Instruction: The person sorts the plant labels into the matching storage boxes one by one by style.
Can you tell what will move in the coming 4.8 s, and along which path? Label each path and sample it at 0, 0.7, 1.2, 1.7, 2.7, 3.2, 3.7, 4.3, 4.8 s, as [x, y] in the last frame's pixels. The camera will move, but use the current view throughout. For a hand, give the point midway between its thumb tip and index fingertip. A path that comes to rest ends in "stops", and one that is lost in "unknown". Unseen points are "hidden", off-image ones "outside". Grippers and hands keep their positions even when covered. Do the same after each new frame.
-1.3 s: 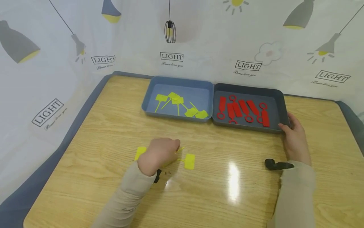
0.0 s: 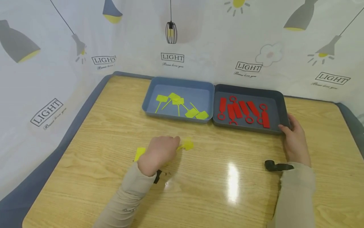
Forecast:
yellow-green T-shaped plant label: [188, 146] [189, 123] [186, 99] [177, 85] [180, 104] [180, 110] stops
left hand: [174, 147] [178, 133] [178, 114] [177, 102] [171, 111] [171, 112] [171, 112] [168, 108] [164, 120]

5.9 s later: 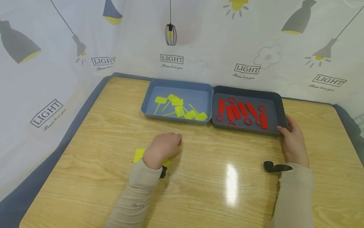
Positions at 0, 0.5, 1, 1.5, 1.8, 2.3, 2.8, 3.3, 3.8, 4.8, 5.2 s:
yellow-green T-shaped plant label: [166, 163] [166, 163] [166, 163] [166, 163] [170, 156] [175, 146] [170, 146] [171, 137] [175, 130] [196, 104] [191, 104]
left hand: [177, 145] [180, 145] [177, 144] [164, 148] [168, 149] [172, 144] [174, 136] [175, 119] [178, 113] [186, 104] [182, 103]

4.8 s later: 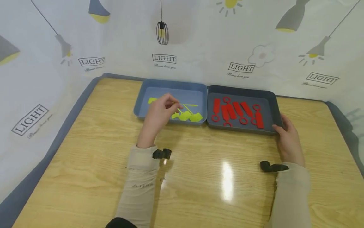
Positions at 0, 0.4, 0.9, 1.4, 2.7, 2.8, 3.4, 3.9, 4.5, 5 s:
yellow-green T-shaped plant label: [191, 106] [185, 105] [183, 106] [182, 104] [183, 100] stops
left hand: [180, 106] [176, 104] [176, 104] [175, 102] [180, 105] [178, 106] [167, 117] [167, 137] [157, 149] [152, 151]

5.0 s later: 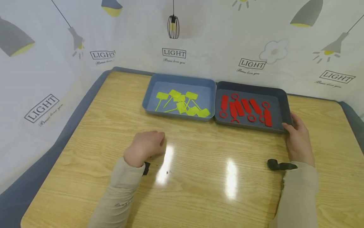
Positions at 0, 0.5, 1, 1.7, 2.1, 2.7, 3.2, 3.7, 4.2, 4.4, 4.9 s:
yellow-green T-shaped plant label: hidden [150, 160] [167, 158] [178, 139] [182, 141] [188, 111] [196, 95] [199, 95] [200, 98] [201, 100] [202, 103]
left hand: [159, 145] [158, 141] [158, 135] [157, 140] [163, 138] [170, 120] [180, 110] [185, 106] [187, 106] [188, 106] [190, 108]

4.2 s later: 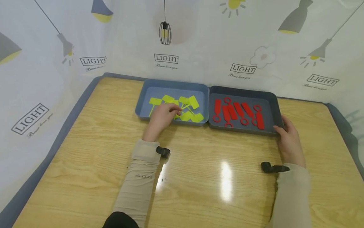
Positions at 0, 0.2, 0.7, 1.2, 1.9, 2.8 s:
left hand: [181, 110] [182, 110] [184, 113] [185, 115] stops

